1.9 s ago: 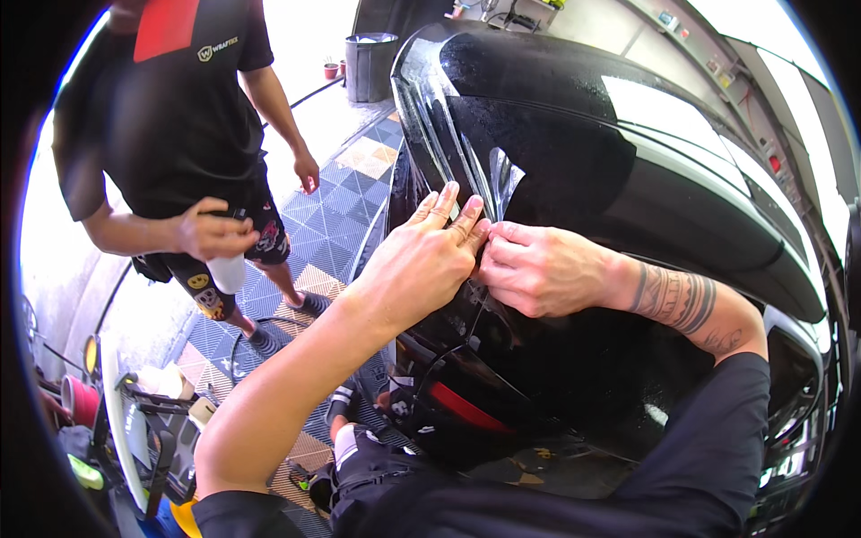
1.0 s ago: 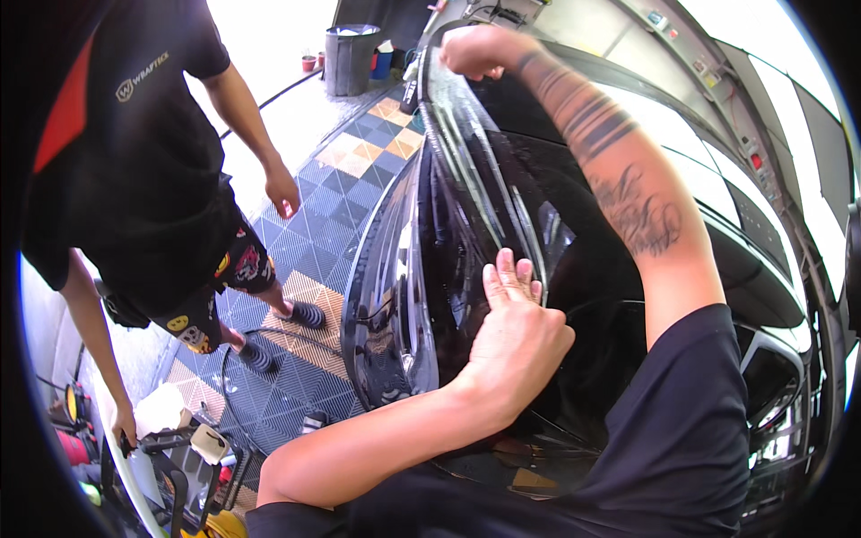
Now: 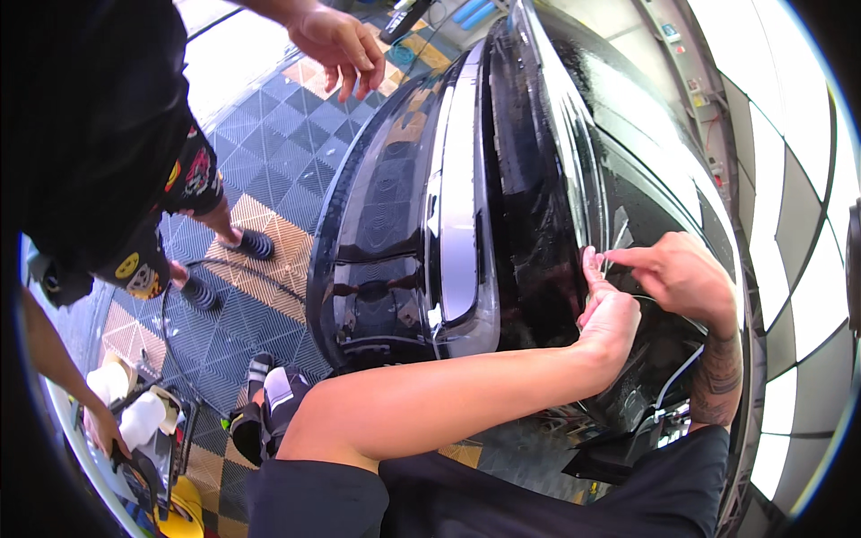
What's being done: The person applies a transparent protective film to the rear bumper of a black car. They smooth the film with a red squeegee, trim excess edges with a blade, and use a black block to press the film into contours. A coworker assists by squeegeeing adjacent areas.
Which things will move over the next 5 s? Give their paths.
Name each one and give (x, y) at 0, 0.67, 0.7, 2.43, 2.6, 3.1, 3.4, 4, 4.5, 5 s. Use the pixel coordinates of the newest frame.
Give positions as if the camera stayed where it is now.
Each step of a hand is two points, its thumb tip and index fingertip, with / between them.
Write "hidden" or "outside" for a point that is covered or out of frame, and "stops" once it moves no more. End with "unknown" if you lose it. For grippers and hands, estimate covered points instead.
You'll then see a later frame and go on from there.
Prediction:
transparent protective film: (572, 155) (568, 156) (570, 155) (563, 154) (561, 151) (589, 241) (585, 243) (580, 253) (551, 171) (552, 178)
left hand: (586, 303)/(589, 268) (588, 320)/(597, 280) (588, 320)/(597, 279) (585, 337)/(596, 306) (585, 339)/(603, 298) (584, 334)/(598, 300) (583, 327)/(608, 298) (596, 327)/(619, 310) (588, 342)/(600, 311) (564, 340)/(560, 324)
right hand: (640, 277)/(617, 260) (529, 96)/(548, 50) (529, 97)/(547, 47) (541, 148)/(557, 133) (531, 147)/(547, 130) (538, 118)/(544, 121) (539, 119)/(538, 117) (535, 119)/(539, 120) (590, 108)/(597, 118) (616, 175)/(612, 174)

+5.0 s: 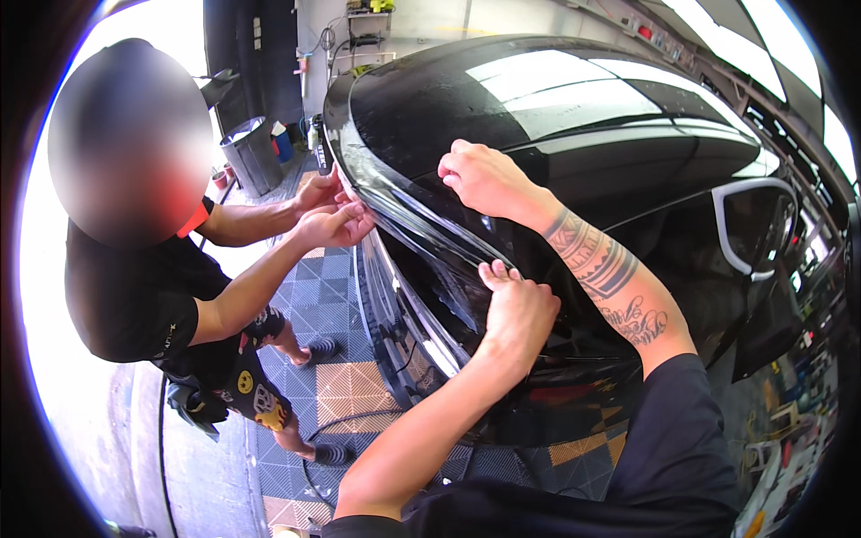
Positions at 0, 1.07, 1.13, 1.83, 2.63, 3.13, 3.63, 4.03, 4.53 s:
transparent protective film: (420, 222) (436, 230) (436, 230) (438, 247) (423, 252) (417, 261) (414, 266) (420, 268) (420, 272)
left hand: (530, 313)/(524, 302) (502, 310)/(479, 269) (498, 307)/(477, 267) (511, 320)/(507, 280) (360, 235)/(366, 234) (348, 246)/(356, 243) (340, 255)/(353, 250) (339, 255)/(349, 253) (354, 260)/(362, 254)
right hand: (448, 178)/(450, 178) (524, 297)/(524, 286) (521, 300)/(520, 288) (529, 319)/(532, 306) (536, 326)/(538, 311) (535, 333)/(538, 317) (533, 337)/(534, 321) unknown

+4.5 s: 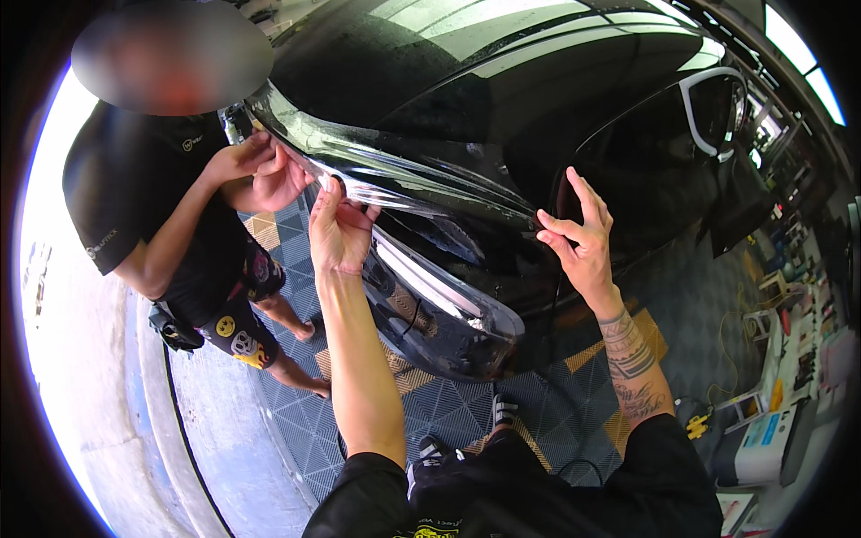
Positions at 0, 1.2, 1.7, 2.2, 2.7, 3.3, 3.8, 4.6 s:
transparent protective film: (406, 178) (439, 190) (424, 199) (426, 190) (430, 189) (431, 202) (437, 208) (447, 211)
left hand: (330, 181)/(338, 173) (408, 219)/(399, 220) (405, 224)/(400, 227) (329, 193)/(348, 187) (316, 187)/(330, 184) (325, 197)/(336, 181) (312, 210)/(324, 187) (314, 213)/(328, 194)
right hand: (539, 235)/(539, 216) (543, 242)/(545, 223) (551, 245)/(553, 225) (555, 249)/(556, 229) (559, 251)/(559, 232) (557, 258)/(558, 239) (551, 264)/(551, 246) (554, 261)/(555, 239)

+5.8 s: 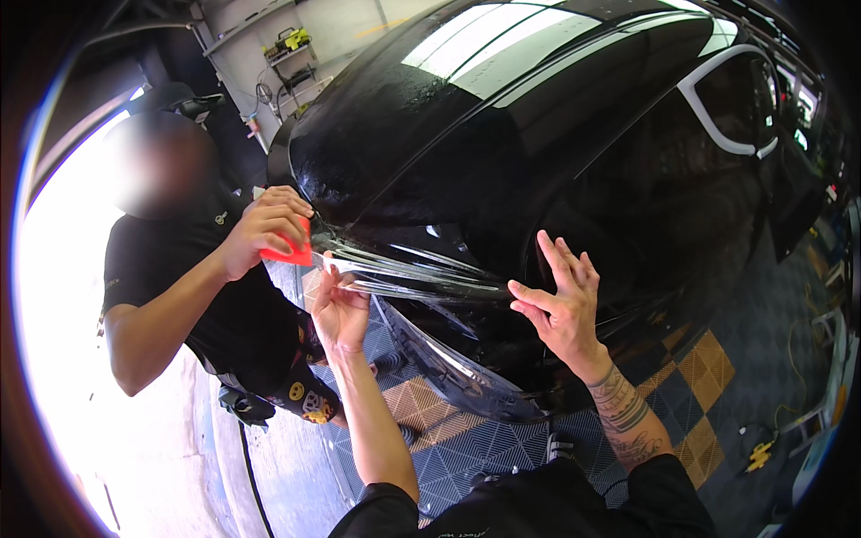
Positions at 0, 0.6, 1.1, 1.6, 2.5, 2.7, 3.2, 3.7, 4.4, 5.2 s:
transparent protective film: (408, 269) (405, 265) (403, 261) (423, 218) (414, 255) (413, 258) stops
left hand: (322, 275)/(328, 253) (327, 273)/(334, 260) (348, 261)/(355, 256) (375, 220)/(376, 226) (344, 253)/(346, 260) (334, 260)/(344, 262) (331, 264)/(338, 261) (313, 270)/(337, 254) (317, 269)/(335, 261) (323, 266)/(333, 262)
right hand: (512, 306)/(512, 288) (519, 301)/(518, 283) (524, 297)/(524, 278) (550, 252)/(547, 232) (529, 292)/(524, 276) (529, 296)/(526, 279) stops

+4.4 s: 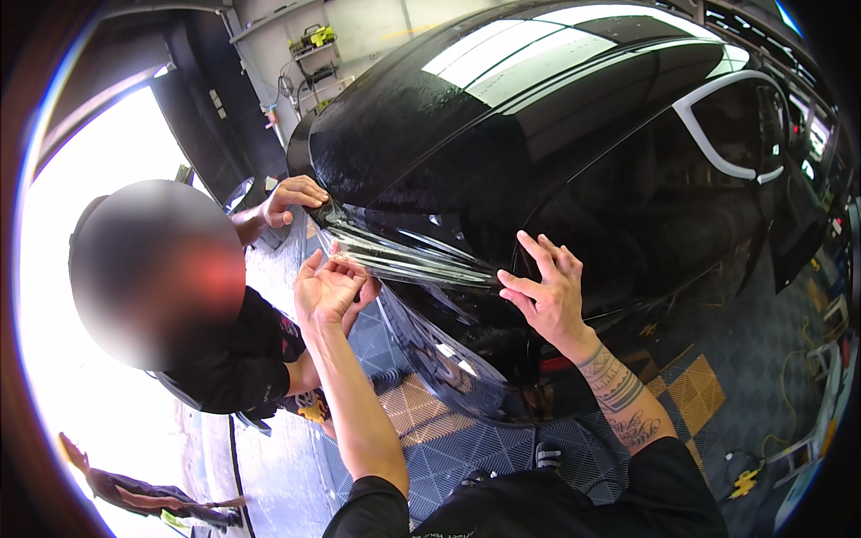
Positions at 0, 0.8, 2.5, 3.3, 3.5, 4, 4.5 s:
left hand: (319, 251)/(335, 246) (324, 248)/(333, 246) (342, 243)/(342, 246) (342, 249)/(342, 250) (345, 252)/(341, 254) stops

